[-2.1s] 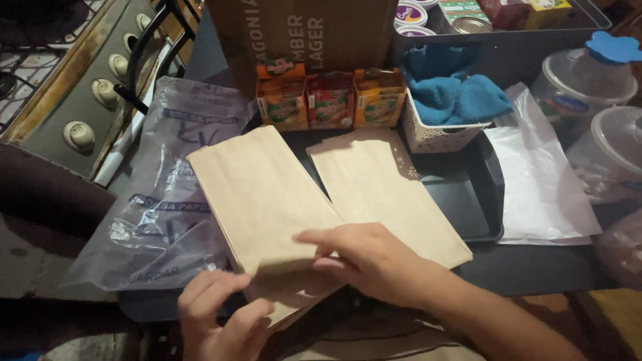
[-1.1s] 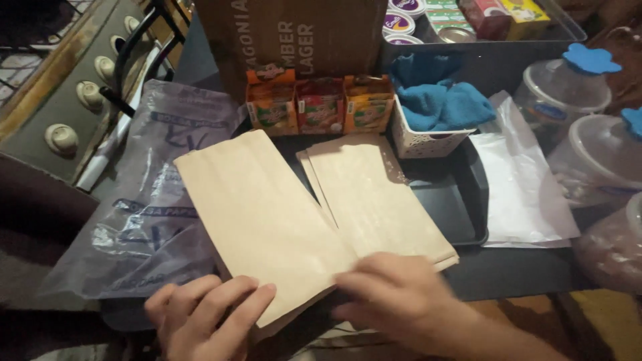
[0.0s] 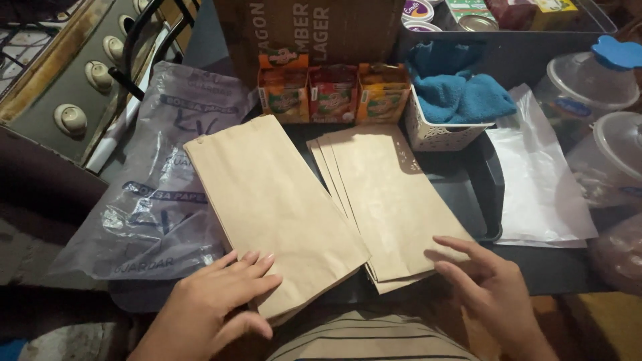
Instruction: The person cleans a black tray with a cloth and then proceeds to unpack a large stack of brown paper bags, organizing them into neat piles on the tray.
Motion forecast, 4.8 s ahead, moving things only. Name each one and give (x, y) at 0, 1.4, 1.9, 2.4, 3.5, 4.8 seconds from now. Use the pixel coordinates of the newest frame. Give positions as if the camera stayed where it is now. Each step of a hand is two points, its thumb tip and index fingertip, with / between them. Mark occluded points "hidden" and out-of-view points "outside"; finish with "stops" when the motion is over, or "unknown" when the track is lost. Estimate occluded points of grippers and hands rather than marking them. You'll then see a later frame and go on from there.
brown paper bag: (276, 213) (412, 193) (396, 204) (396, 204) hidden hidden
brown paper bag: hidden (277, 215) (275, 205) (274, 210) (389, 204) hidden
brown paper bag: hidden hidden hidden hidden (279, 207) (349, 173)
left hand: (272, 325)/(278, 282) (282, 324)/(277, 274) (269, 293)/(270, 288) (276, 303)/(274, 298) (277, 294)/(274, 289) (260, 304)/(273, 289)
right hand: (435, 268)/(430, 246) (441, 271)/(432, 249) (419, 274)/(412, 248) (319, 280)/(310, 270) (421, 270)/(429, 254) (430, 257)/(416, 231)

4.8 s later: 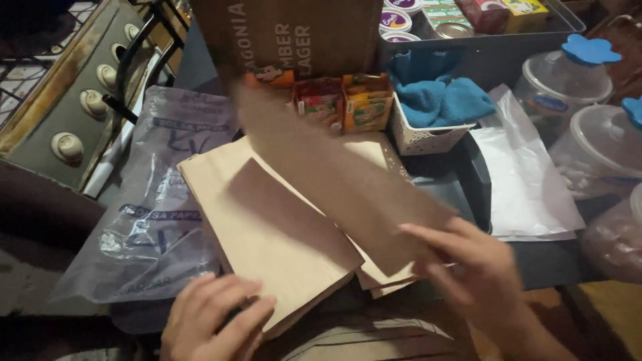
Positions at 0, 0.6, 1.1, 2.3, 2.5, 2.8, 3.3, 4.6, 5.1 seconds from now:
brown paper bag: (336, 180) (381, 206) (382, 190) hidden hidden hidden hidden hidden hidden
brown paper bag: (269, 233) (271, 223) (315, 192) (377, 200) (377, 200) (377, 200) (377, 200) hidden hidden
brown paper bag: hidden hidden (268, 227) (260, 222) (257, 221) (258, 221) (354, 206) hidden hidden
brown paper bag: hidden hidden hidden hidden hidden hidden (272, 228) (359, 174) (388, 204)
left hand: (255, 314)/(267, 298) (245, 303)/(263, 302) (315, 314)/(314, 269) (269, 303)/(265, 309) (262, 301)/(261, 308) (264, 308)/(267, 304) (275, 325)/(273, 313) (298, 335)/(284, 275) (291, 333)/(291, 286)
right hand: (419, 256)/(403, 232) (429, 269)/(428, 244) (381, 259)/(378, 230) (319, 304)/(322, 278) (308, 293)/(316, 279) (309, 283)/(308, 275) (420, 248)/(409, 246) (437, 248)/(448, 200) (451, 275)/(443, 248)

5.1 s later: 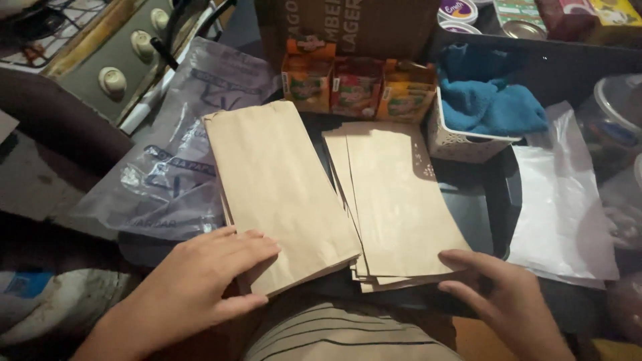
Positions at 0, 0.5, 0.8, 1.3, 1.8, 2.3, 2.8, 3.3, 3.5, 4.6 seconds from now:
brown paper bag: (281, 196) (281, 196) (281, 196) (269, 191) (266, 183) (375, 167) (399, 203) (379, 195) (379, 195) hidden
brown paper bag: hidden hidden hidden hidden hidden (269, 200) (269, 200) (260, 187) (329, 154) (391, 201)
left hand: (266, 300)/(277, 256) (251, 294)/(270, 267) (245, 306)/(264, 265) (253, 285)/(226, 262) (263, 279)/(232, 259) (234, 272)/(251, 273) (236, 277)/(248, 274) (248, 283)/(252, 268) (269, 293)/(261, 260) (241, 285)/(259, 272)
right hand: (444, 289)/(444, 260) (403, 289)/(415, 264) (318, 282)/(315, 250) (319, 270)/(322, 242) (320, 252)/(321, 240) (408, 253)/(402, 230) (404, 274)/(401, 254) (296, 289)/(297, 276) (369, 260)/(371, 225) (303, 326)/(295, 289)

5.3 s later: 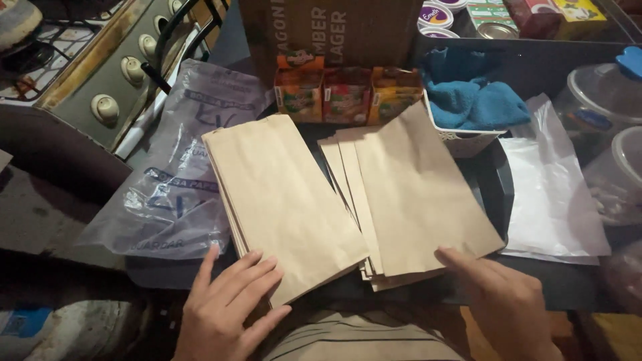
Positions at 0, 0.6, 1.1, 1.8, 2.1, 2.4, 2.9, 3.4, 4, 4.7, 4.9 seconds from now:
brown paper bag: (421, 196) (398, 201) (398, 201) hidden hidden hidden hidden hidden hidden hidden hidden
brown paper bag: (286, 206) (286, 202) (283, 191) (399, 204) (393, 199) (393, 199) (393, 199) hidden hidden hidden hidden
brown paper bag: hidden hidden hidden (286, 208) (286, 208) (285, 207) (289, 183) (422, 199) (403, 202) hidden hidden
brown paper bag: hidden hidden hidden hidden hidden hidden hidden (285, 205) (283, 205) (423, 174) (426, 201)
left hand: (288, 302)/(279, 276) (269, 289)/(277, 276) (269, 303)/(254, 271) (287, 306)/(280, 271) (281, 302)/(277, 270) (280, 300)/(276, 270) (280, 301)/(253, 259) (271, 296)/(265, 293) (271, 297)/(266, 291) (291, 301)/(283, 277) (292, 306)/(283, 277)
right hand: (457, 266)/(443, 254) (383, 279)/(387, 271) (359, 268)/(340, 248) (427, 281)/(430, 250) (383, 290)/(379, 274) (354, 284)/(345, 273) (383, 274)/(372, 242) (450, 268)/(458, 259) (388, 286)/(388, 274) (450, 271)/(449, 251) (445, 279)/(442, 264)

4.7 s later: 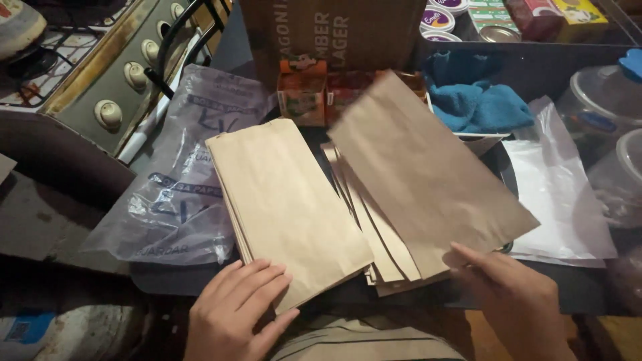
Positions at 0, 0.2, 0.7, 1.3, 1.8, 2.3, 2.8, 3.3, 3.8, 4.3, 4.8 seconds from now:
brown paper bag: (426, 175) (430, 203) (397, 198) stops
brown paper bag: (291, 209) (291, 209) (291, 209) (291, 209) (291, 209) (291, 209) (281, 210) (284, 202) (284, 203) (285, 195) (315, 182)
left hand: (296, 305)/(288, 280) (297, 309)/(288, 280) (296, 308)/(287, 282) (299, 308)/(289, 283) (297, 306)/(290, 275) (294, 306)/(287, 273) (289, 306)/(282, 272) (275, 292)/(256, 288) (285, 291)/(267, 290) (297, 291)/(281, 260) (277, 295)/(300, 283)
right hand: (455, 273)/(454, 252) (450, 280)/(447, 266) (433, 297)/(448, 226) (382, 279)/(382, 237) (355, 285)/(366, 255) (354, 260)/(344, 254) (339, 270)/(340, 258) (357, 252)/(343, 250) (347, 253)/(346, 249) (348, 260)/(344, 250) (378, 239)/(379, 227)

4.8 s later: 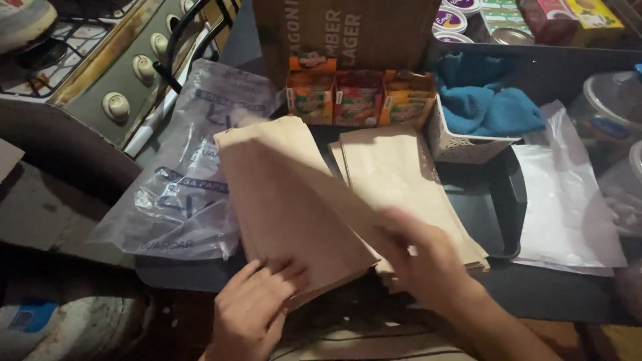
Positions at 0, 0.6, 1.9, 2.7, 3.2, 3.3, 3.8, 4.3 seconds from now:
brown paper bag: (321, 180) (426, 205) hidden hidden hidden hidden hidden hidden
brown paper bag: (289, 221) (289, 221) (418, 198) (414, 201) (414, 201) (414, 201) hidden hidden
brown paper bag: hidden hidden (296, 204) (290, 204) (291, 207) (300, 209) (424, 216) (424, 199)
left hand: (282, 292)/(305, 281) (264, 290)/(301, 280) (307, 300)/(300, 265) (296, 287)/(294, 268) (306, 296)/(288, 261) (305, 295)/(282, 254) (300, 294)/(287, 268) (303, 299)/(289, 270)
right hand: (383, 240)/(384, 228) (449, 273)/(454, 232) (454, 266)/(445, 251) (358, 270)/(353, 267) (334, 302)/(344, 282) (363, 281)/(369, 280) (471, 298)/(461, 263) (451, 262)/(443, 253)

